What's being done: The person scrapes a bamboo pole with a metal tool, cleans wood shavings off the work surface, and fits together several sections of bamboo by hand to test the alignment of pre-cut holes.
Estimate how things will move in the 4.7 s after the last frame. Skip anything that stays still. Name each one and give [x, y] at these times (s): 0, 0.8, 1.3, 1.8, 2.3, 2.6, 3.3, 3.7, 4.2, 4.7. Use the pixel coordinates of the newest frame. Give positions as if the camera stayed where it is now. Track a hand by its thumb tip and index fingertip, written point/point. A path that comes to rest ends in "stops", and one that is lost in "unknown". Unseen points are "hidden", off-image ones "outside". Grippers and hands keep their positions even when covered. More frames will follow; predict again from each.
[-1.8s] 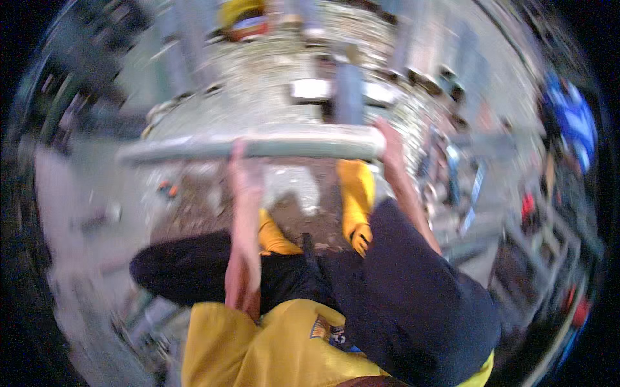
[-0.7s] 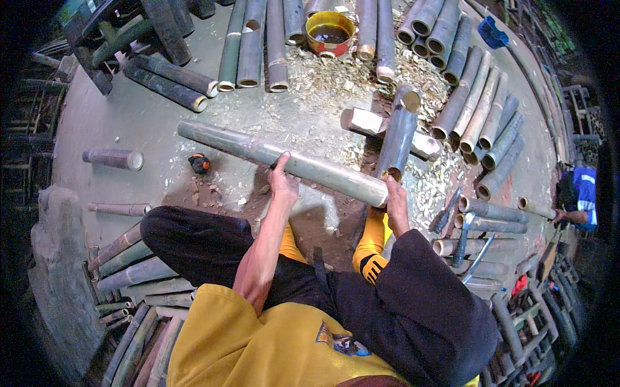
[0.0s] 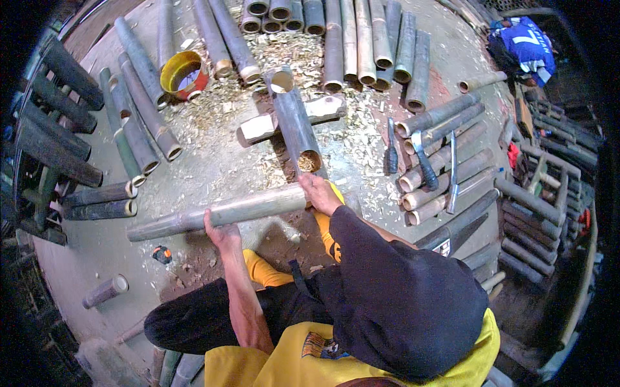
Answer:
green bamboo pole: [221, 213] [218, 211] [223, 215] [160, 225] [150, 235] [152, 235] [210, 263] [213, 261] [208, 253] [206, 253]
long metal knife: [453, 174] [453, 174] [453, 174] [453, 174] [449, 169] [457, 175] [385, 6] [181, 284] [177, 207] [181, 221]
left hand: [206, 211]/[213, 203] [229, 197]/[238, 195] [198, 215]/[203, 206] [119, 254]/[124, 238] [143, 271]/[122, 264] [147, 261]/[147, 250] [199, 289]/[222, 259] [206, 285]/[232, 268] [209, 291]/[236, 271] [204, 290]/[232, 273]
right hand: [299, 177]/[299, 180] [295, 207]/[299, 193] [297, 210]/[292, 178] [385, 166]/[394, 150] [443, 186]/[451, 181] [450, 191]/[452, 196] [411, 79]/[411, 49] [255, 251]/[239, 241] [240, 209]/[234, 197] [235, 210]/[229, 199]

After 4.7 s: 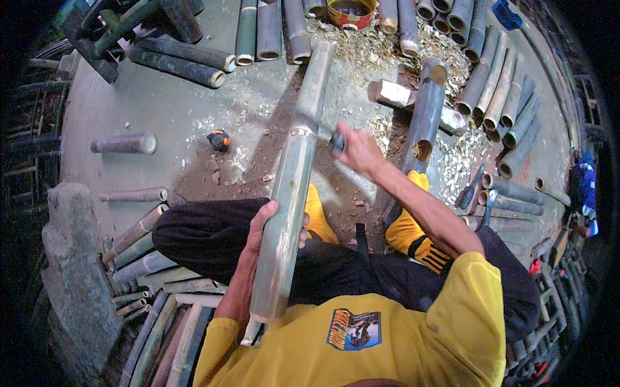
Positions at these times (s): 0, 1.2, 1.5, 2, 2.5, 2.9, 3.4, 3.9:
long metal knife: [300, 119] [296, 134] [287, 146] [284, 135] [297, 126] [291, 149] [300, 123] [283, 132]
left hand: [269, 202]/[303, 202] [266, 202]/[298, 207] [271, 202]/[299, 207] [257, 200]/[295, 207] [280, 204]/[309, 212] [279, 199]/[310, 207] [280, 201]/[307, 206] [284, 202]/[309, 209]
right hand: [338, 147]/[340, 134] [332, 162]/[336, 146] [329, 172]/[330, 152] [327, 169]/[328, 151] [347, 153]/[346, 140] [340, 172]/[335, 154] [344, 151]/[344, 136] [340, 160]/[337, 146]

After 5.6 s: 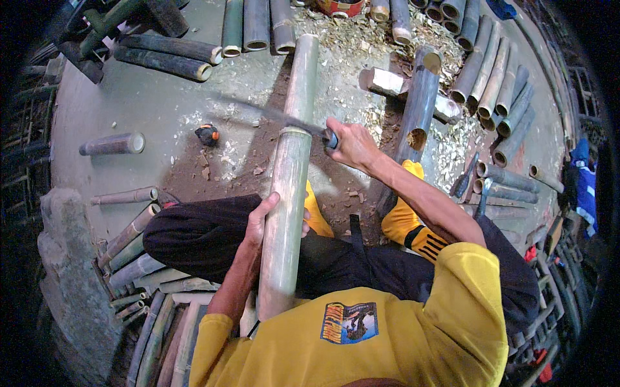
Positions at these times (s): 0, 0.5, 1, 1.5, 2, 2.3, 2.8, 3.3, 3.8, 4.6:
green bamboo pole: [292, 164] [291, 167] [288, 167] [289, 163] [292, 164] [288, 165] [283, 169] [312, 173] [272, 239] [319, 184]
long metal knife: [274, 115] [269, 148] [259, 156] [288, 121] [284, 123] [277, 121] [250, 159] [346, 77] [573, 112] [499, 227]
left hand: [273, 196]/[302, 196] [274, 198]/[303, 201] [272, 196]/[300, 201] [271, 196]/[299, 198] [273, 192]/[303, 195] [269, 191]/[302, 195] [263, 191]/[302, 196] [300, 210]/[314, 197] [271, 286]/[303, 251] [263, 267]/[300, 250]
right hand: [334, 150]/[330, 134] [334, 163]/[332, 150] [330, 166]/[330, 154] [329, 153]/[328, 138] [337, 153]/[335, 138] [331, 161]/[327, 146] [321, 169]/[323, 155] [384, 116]/[383, 93] [567, 150]/[575, 141] [477, 231]/[481, 237]

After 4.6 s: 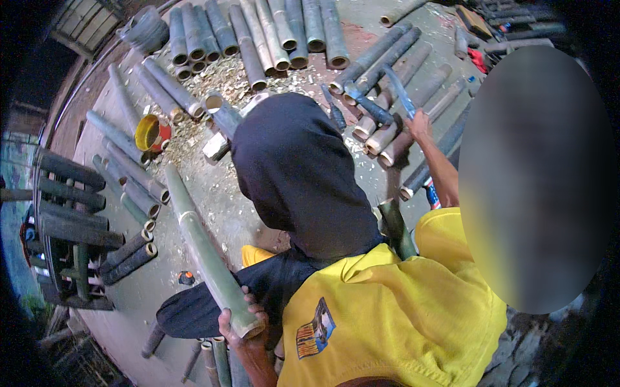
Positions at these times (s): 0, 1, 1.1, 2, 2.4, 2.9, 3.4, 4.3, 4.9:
green bamboo pole: [205, 247] [143, 298] [136, 306] [156, 260] [159, 252] stops
dark bamboo section with two holes: [227, 118] [227, 118] [227, 118] [227, 118] [227, 118] [224, 145] [120, 117] [129, 149] [235, 173]
left hand: [218, 312]/[241, 288] [234, 338]/[228, 317] [213, 329]/[208, 314] [189, 237]/[189, 243] [235, 204]/[234, 200] [259, 148]/[261, 148] [160, 121]/[150, 114] [162, 142]/[157, 136] [242, 194]/[247, 192]
right hand: [406, 118]/[417, 116] [422, 118]/[428, 116] [419, 111]/[426, 108] [435, 77]/[437, 69] [360, 39]/[346, 28] [298, 140]/[288, 136] [308, 131]/[302, 128] [282, 141]/[260, 122] [291, 162]/[267, 143]

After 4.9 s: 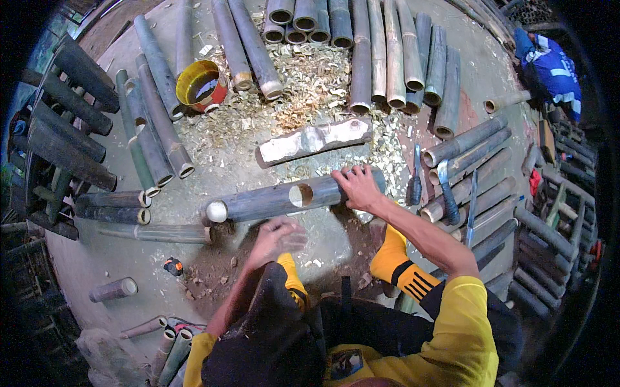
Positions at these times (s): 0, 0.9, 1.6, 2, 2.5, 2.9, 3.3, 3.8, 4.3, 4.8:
thick blue-grey bamboo section: [281, 7] [281, 7] [281, 7] [281, 7] [281, 7] [281, 7] outside outside [268, 47] [280, 91]
left hand: [293, 226]/[296, 224] [255, 134]/[250, 127] [258, 138]/[251, 128] [259, 138]/[252, 128] [261, 139]/[255, 130] [262, 143]/[255, 132] [264, 141]/[256, 131] [263, 136]/[255, 128] [262, 138]/[253, 123] [281, 105]/[286, 108]
right hand: [349, 204]/[335, 172] [343, 58]/[342, 48] [310, 55]/[314, 54] [284, 56]/[285, 55] [275, 25]/[265, 19] [266, 37]/[265, 30] [270, 27]/[265, 22] [285, 30]/[277, 16] [276, 128]/[281, 124] [307, 197]/[317, 172]

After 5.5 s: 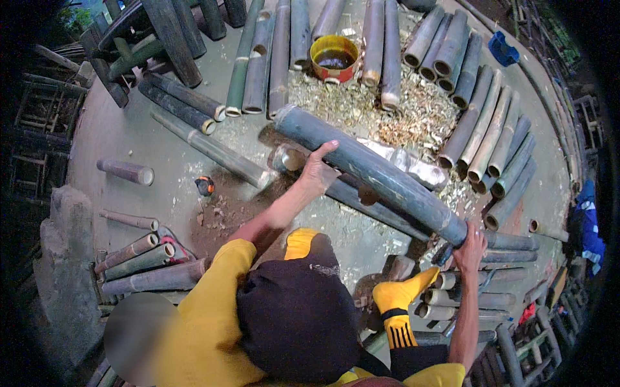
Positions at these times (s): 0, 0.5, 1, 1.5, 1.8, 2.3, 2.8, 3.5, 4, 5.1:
dark bamboo section with two holes: [356, 193] [356, 193] [352, 216] [354, 207] [356, 205] [351, 207] [355, 202] [363, 205] [356, 202] [345, 218]
left hand: [334, 143]/[340, 138] [294, 148]/[295, 151] [323, 170]/[338, 145] [302, 160]/[323, 139] [300, 162]/[321, 146] [300, 161]/[320, 148] [297, 159]/[317, 146] [317, 206]/[352, 166] [318, 204]/[354, 164] [353, 193]/[373, 165]
right hand: [461, 248]/[469, 222] [439, 223]/[444, 196] [421, 248]/[432, 235] [426, 233]/[433, 221] [423, 230]/[433, 219] [421, 226]/[429, 222] [425, 222]/[430, 218] [422, 216]/[428, 216] [423, 217]/[428, 216] [404, 253]/[420, 241]

